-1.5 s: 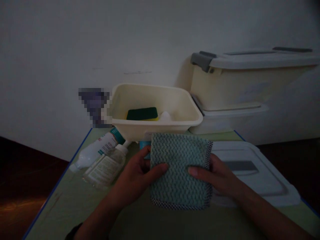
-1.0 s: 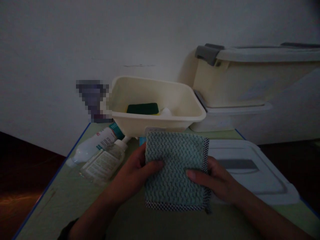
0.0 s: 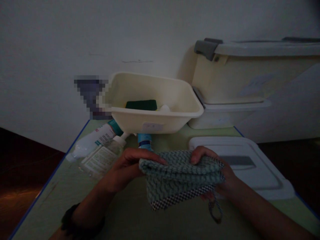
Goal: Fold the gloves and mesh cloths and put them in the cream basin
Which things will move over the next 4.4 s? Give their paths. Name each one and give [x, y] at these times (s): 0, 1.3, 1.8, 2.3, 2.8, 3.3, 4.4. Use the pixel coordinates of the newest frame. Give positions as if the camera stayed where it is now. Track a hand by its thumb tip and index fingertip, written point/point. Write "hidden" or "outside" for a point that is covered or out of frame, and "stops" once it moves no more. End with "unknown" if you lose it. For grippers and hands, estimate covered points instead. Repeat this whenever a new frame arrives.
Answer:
teal mesh cloth with checkered trim: [181, 177] [177, 169] [172, 167] [171, 156] [171, 158] [171, 160] [173, 174]
left hand: [149, 170]/[161, 164] [144, 160]/[148, 165] [143, 153]/[142, 168] [162, 167]/[159, 141] [168, 162]/[166, 152] [162, 153]/[165, 159] [173, 173]/[173, 166]
right hand: [198, 162]/[189, 164] [191, 164]/[182, 157] [205, 155]/[188, 164] [187, 168]/[184, 146] [179, 166]/[181, 155] [182, 161]/[182, 162] [177, 177]/[174, 172]

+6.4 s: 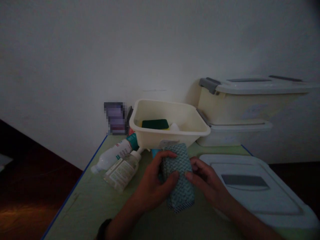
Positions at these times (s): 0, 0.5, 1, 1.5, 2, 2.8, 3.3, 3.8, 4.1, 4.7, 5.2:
teal mesh cloth with checkered trim: [179, 175] [186, 174] [189, 170] [188, 110] [187, 112] [198, 97] [197, 103] [184, 111] [188, 104] [179, 109] [180, 113]
cream plastic basin: [168, 125] [168, 125] [168, 125] [168, 125] [168, 125] [168, 125] [166, 124] [167, 124] [174, 138] stops
left hand: [177, 173]/[175, 159] [186, 194]/[183, 160] [187, 192]/[186, 162] [189, 133]/[190, 95] [175, 126]/[181, 104] [155, 112]/[149, 97] [140, 115]/[130, 108] [142, 114]/[135, 107] [167, 123]/[159, 90] [175, 126]/[173, 97] [170, 121]/[176, 107]
right hand: [184, 174]/[185, 174] [193, 172]/[191, 167] [189, 175]/[187, 165] [199, 113]/[210, 71] [194, 122]/[197, 84] [202, 107]/[204, 93] [202, 108]/[198, 104] [190, 117]/[185, 106] [197, 108]/[211, 85] [184, 131]/[185, 95] [185, 126]/[183, 107]

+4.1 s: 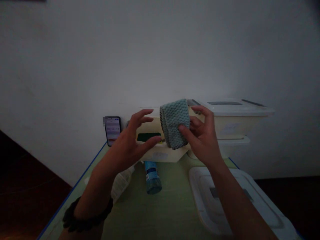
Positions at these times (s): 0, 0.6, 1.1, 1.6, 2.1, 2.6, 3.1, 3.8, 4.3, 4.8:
teal mesh cloth with checkered trim: [174, 123] [167, 127] [168, 131] [165, 135] [164, 135] [164, 135] [184, 126] [174, 133] [171, 137] [171, 139]
left hand: [158, 139]/[152, 112] [165, 141]/[163, 118] [160, 136]/[165, 126] [161, 138]/[160, 128] [165, 145]/[160, 134] [166, 144]/[159, 132] [144, 128]/[137, 118] [137, 127]/[131, 124] [138, 133]/[131, 121] [137, 133]/[135, 138]
right hand: [181, 127]/[191, 110] [171, 146]/[172, 117] [172, 142]/[170, 126] [171, 143]/[175, 129] [169, 143]/[173, 134] [169, 143]/[173, 134] [186, 127]/[194, 129] [179, 131]/[181, 127] [178, 136]/[174, 135] [176, 137]/[175, 143]

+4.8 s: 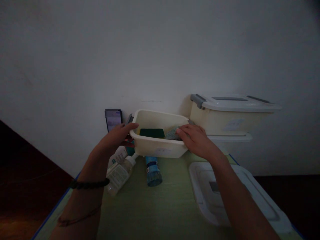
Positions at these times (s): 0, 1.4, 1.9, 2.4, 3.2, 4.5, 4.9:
teal mesh cloth with checkered trim: [173, 134] [160, 113] [164, 118] [168, 122] hidden hidden hidden
teal mesh cloth with checkered trim: hidden [173, 141] [175, 152] [184, 146] [181, 132] [164, 140] [170, 139]
cream plastic basin: [161, 134] [146, 117] [151, 120] [156, 123] [158, 132] [157, 115] [157, 115]
left hand: [139, 126]/[137, 131] [116, 115]/[115, 120] [123, 116]/[121, 122] [130, 119]/[128, 124] [137, 121]/[134, 131] [153, 130]/[148, 125] [154, 134]/[156, 121]
right hand: [178, 131]/[177, 138] [171, 152]/[171, 147] [180, 151]/[181, 157] [192, 140]/[190, 146] [192, 130]/[189, 133] [176, 134]/[176, 123] [178, 125]/[187, 119]

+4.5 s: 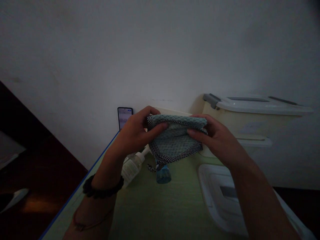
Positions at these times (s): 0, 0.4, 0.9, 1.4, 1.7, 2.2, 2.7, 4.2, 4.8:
teal mesh cloth with checkered trim: [177, 138] [183, 137] [182, 151] [173, 147] [176, 150] [167, 147] [172, 146] [169, 162] [186, 163]
left hand: [166, 127]/[160, 122] [167, 131]/[169, 119] [175, 140]/[174, 129] [167, 120]/[163, 117] [173, 133]/[166, 125] [157, 117]/[155, 127] [155, 111]/[153, 126] [175, 138]/[179, 140] [173, 156]/[172, 151]
right hand: [189, 132]/[189, 122] [191, 124]/[201, 119] [188, 124]/[191, 130] [193, 131]/[194, 144] [195, 124]/[197, 138] [195, 139]/[191, 139] [188, 143]/[184, 135] [179, 152]/[176, 131] [188, 133]/[201, 142]

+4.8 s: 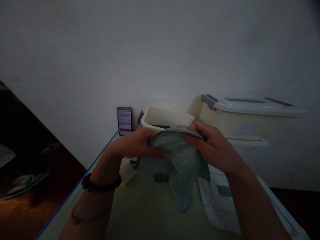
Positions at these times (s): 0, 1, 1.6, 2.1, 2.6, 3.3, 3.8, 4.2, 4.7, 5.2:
teal mesh cloth with checkered trim: [180, 162] [185, 147] [181, 149] [175, 149] [179, 147] [181, 146] [182, 151] [178, 155] [176, 138] [163, 162]
left hand: [168, 156]/[167, 151] [159, 139]/[160, 140] [151, 124]/[143, 117] [153, 117]/[149, 116] [152, 130]/[147, 121] [148, 128]/[145, 126] [152, 131]/[146, 128] [150, 125]/[137, 131] [150, 116]/[146, 111] [168, 129]/[161, 126]
right hand: [183, 134]/[195, 142] [211, 113]/[206, 121] [211, 124]/[208, 129] [194, 124]/[190, 127] [206, 116]/[203, 124] [208, 123]/[208, 124] [213, 130]/[214, 129] [196, 152]/[195, 152] [205, 125]/[198, 124] [190, 156]/[182, 138]

